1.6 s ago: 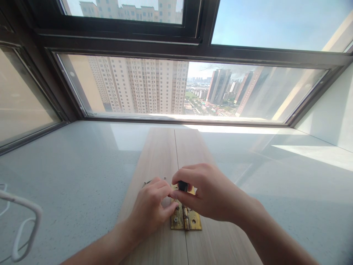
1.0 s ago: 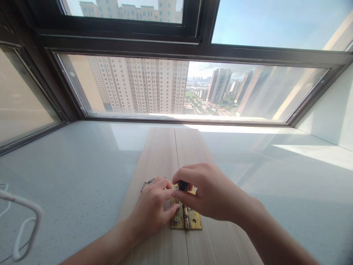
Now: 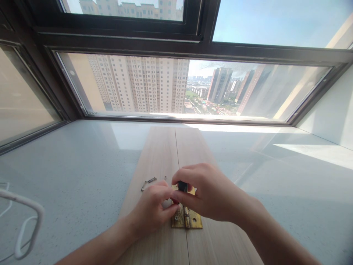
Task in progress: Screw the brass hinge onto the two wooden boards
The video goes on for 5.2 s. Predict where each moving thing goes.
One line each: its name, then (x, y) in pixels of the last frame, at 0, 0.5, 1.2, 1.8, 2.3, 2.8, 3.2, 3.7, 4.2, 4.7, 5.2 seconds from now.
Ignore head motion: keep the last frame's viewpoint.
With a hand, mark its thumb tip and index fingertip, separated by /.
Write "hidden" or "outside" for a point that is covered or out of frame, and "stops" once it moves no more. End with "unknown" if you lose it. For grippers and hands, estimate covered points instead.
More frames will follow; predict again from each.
left hand: (175, 204)/(179, 207) (175, 205)/(179, 207) (177, 202)/(175, 209) (180, 204)/(177, 208) (177, 203)/(173, 212) (174, 204)/(171, 213) (175, 204)/(177, 209) (174, 203)/(175, 210) (174, 205)/(170, 212) (177, 204)/(175, 209) (178, 204)/(179, 211)
right hand: (175, 193)/(174, 192) (174, 194)/(172, 191) (170, 199)/(175, 194) (175, 196)/(177, 191) (171, 202)/(176, 194) (171, 201)/(178, 191) (172, 195)/(174, 193) (177, 195)/(176, 192) (177, 200)/(183, 194) (177, 198)/(183, 193) (175, 194)/(174, 194)

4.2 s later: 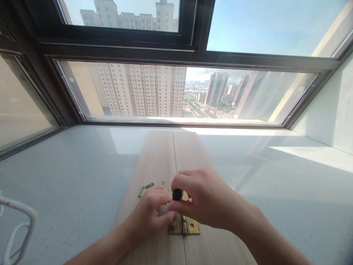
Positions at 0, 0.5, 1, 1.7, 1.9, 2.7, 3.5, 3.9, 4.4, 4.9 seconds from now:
left hand: (171, 210)/(167, 217) (173, 209)/(172, 215) (174, 209)/(175, 216) (173, 206)/(174, 210) (172, 206)/(174, 211) (174, 206)/(172, 213) (174, 204)/(174, 217) (176, 207)/(174, 216) (175, 209)/(175, 217) (172, 210)/(173, 217)
right hand: (173, 205)/(179, 199) (173, 202)/(179, 197) (170, 199)/(170, 198) (168, 200)/(171, 195) (169, 199)/(170, 194) (168, 201)/(174, 196) (168, 210)/(172, 199) (168, 203)/(173, 197) (167, 200)/(172, 199) (166, 206)/(173, 203)

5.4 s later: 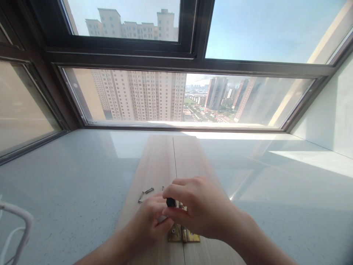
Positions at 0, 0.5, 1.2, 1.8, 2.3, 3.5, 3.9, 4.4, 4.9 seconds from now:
left hand: (172, 216)/(173, 225) (173, 216)/(177, 220) (173, 215)/(175, 222) (171, 217)/(172, 226) (170, 218)/(175, 225) (174, 216)/(179, 222) (172, 218)/(179, 219) (171, 216)/(178, 221) (173, 219)/(178, 218)

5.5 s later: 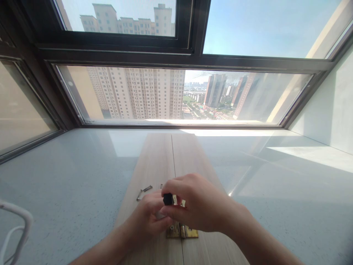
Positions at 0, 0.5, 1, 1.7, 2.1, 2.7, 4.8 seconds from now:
left hand: (172, 213)/(171, 221) (171, 210)/(176, 219) (172, 215)/(169, 223) (172, 214)/(170, 222) (168, 215)/(173, 222) (170, 215)/(174, 224) (173, 212)/(177, 217)
right hand: (166, 211)/(169, 206) (172, 211)/(169, 208) (169, 212)/(173, 208) (165, 215)/(169, 211) (169, 212)/(158, 210) (174, 216)/(160, 215) unknown

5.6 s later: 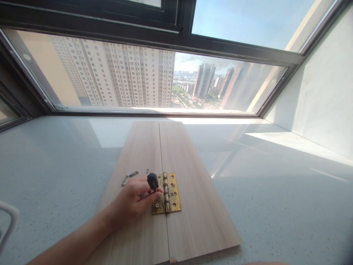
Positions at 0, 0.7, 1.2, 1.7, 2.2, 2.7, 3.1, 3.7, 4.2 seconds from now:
black-handled screwdriver: (153, 182) (150, 186) (151, 179) (153, 176) (154, 177) (154, 177) (155, 175) (155, 174) (154, 178)
left hand: (158, 191)/(161, 195) (150, 194)/(157, 201) (155, 190)/(157, 196) (158, 190)/(158, 194) (154, 190)/(154, 198) (157, 189)/(152, 199) (159, 190)/(160, 196) (156, 189)/(159, 196) (156, 190)/(156, 199)

